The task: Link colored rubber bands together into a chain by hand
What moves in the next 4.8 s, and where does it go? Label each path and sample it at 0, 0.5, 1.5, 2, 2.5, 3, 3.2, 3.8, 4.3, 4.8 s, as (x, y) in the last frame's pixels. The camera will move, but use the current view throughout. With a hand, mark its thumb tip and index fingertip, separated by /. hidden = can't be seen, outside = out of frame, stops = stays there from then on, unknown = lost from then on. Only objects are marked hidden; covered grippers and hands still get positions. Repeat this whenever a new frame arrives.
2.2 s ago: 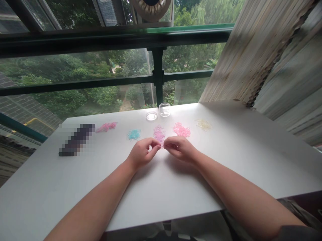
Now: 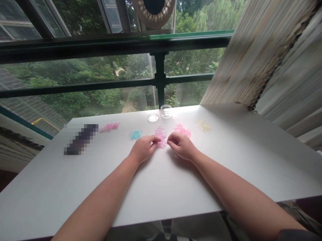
small pink rubber band: hidden hidden hidden (113, 131) (118, 130) (156, 144) (156, 144) (159, 147) stops
left hand: (157, 143)/(161, 141) (144, 137)/(148, 135) (124, 133)/(119, 129) (119, 133)/(115, 127) (122, 129)/(122, 129) (155, 145)/(154, 142) (154, 145)/(154, 142) (158, 149)/(157, 146) (159, 149)/(159, 148) (157, 149)/(158, 149)
right hand: (170, 143)/(169, 144) (170, 143)/(169, 145) (169, 144)/(169, 146) (169, 144)/(169, 146) (169, 144)/(169, 146) (167, 149)/(165, 145) (166, 149)/(162, 143) (167, 147)/(165, 149) stops

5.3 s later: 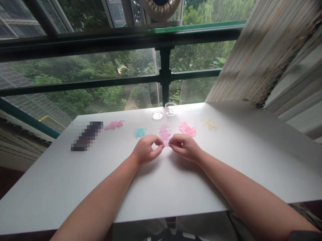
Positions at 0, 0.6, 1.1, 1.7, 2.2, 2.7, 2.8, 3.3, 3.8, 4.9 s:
pink rubber band chain: (168, 145) (168, 144) (168, 139) (169, 137) (168, 137) (168, 138) (169, 138) (168, 138) (168, 138) (170, 139)
left hand: (162, 146)/(163, 147) (163, 146)/(164, 146) (163, 141)/(164, 142) (163, 140)/(164, 140) (162, 140)/(166, 138) (163, 141)/(168, 138) (163, 142)/(168, 139) (163, 142)/(169, 138) (160, 140)/(166, 134) (153, 138)/(158, 129)
right hand: (172, 146)/(171, 148) (173, 146)/(171, 148) (175, 140)/(173, 140) (176, 138)/(172, 137) (177, 138)/(172, 137) (177, 138)/(172, 137) (177, 138)/(172, 136) (175, 139)/(171, 136) (176, 139)/(170, 135) (175, 141)/(168, 132)

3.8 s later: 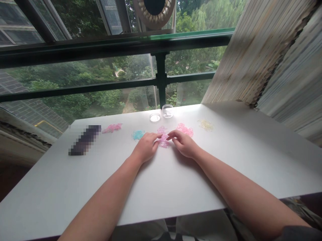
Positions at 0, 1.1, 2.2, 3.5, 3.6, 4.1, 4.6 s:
small pink rubber band: hidden hidden hidden (119, 129) (121, 127) (147, 135) (162, 145)
left hand: (158, 142)/(164, 136) (151, 140)/(156, 131) (127, 134)/(122, 130) (120, 132)/(119, 128) (121, 130)/(122, 128) (146, 136)/(147, 135) (160, 146)/(163, 145)
right hand: (174, 141)/(168, 136) (173, 142)/(166, 134) (173, 142)/(168, 134) (174, 141)/(169, 133) (174, 141)/(169, 133) (173, 143)/(167, 135) (169, 147)/(168, 147)

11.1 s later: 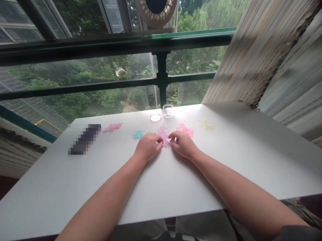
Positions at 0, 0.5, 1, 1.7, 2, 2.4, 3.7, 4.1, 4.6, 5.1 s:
small pink rubber band: hidden hidden hidden hidden hidden hidden (113, 121) (113, 127) (127, 130) (110, 132)
left hand: (162, 143)/(162, 143) (162, 142)/(161, 144) (153, 137)/(155, 137) (124, 133)/(124, 130) (123, 127)/(121, 124) (122, 123)/(124, 123) (113, 121)/(113, 122) (111, 125)/(112, 126) (128, 130)/(125, 129) (111, 133)/(110, 132)
right hand: (173, 141)/(169, 140) (170, 145)/(164, 145) (174, 144)/(164, 137) (172, 143)/(168, 138) (172, 143)/(167, 138) (171, 144)/(166, 140) (170, 145)/(166, 140) (170, 145)/(167, 141) stops

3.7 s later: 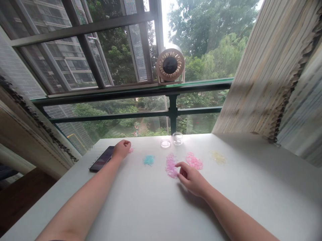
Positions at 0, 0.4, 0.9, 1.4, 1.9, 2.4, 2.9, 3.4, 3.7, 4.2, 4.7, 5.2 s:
small pink rubber band: (130, 144) (129, 150) (141, 154) (126, 154) (129, 155) (132, 153) (151, 164) (176, 167) (175, 173) stops
left hand: (130, 144)/(130, 145) (128, 148)/(128, 149) (141, 154)/(138, 153) (127, 155)/(126, 154) (130, 155)/(128, 154) (133, 154)/(129, 150) (151, 164)/(148, 164) (177, 166)/(174, 169) (177, 174)/(169, 173) (175, 176)/(173, 173) (174, 174)/(173, 174) (174, 174)/(173, 174)
right hand: (179, 175)/(176, 169) (180, 175)/(176, 170) (180, 176)/(177, 171) (180, 176)/(177, 172) (181, 176)/(177, 173) (181, 176)/(178, 175) (180, 178)/(178, 176) (180, 175)/(177, 170) (179, 177)/(175, 176) (180, 173)/(179, 176) stops

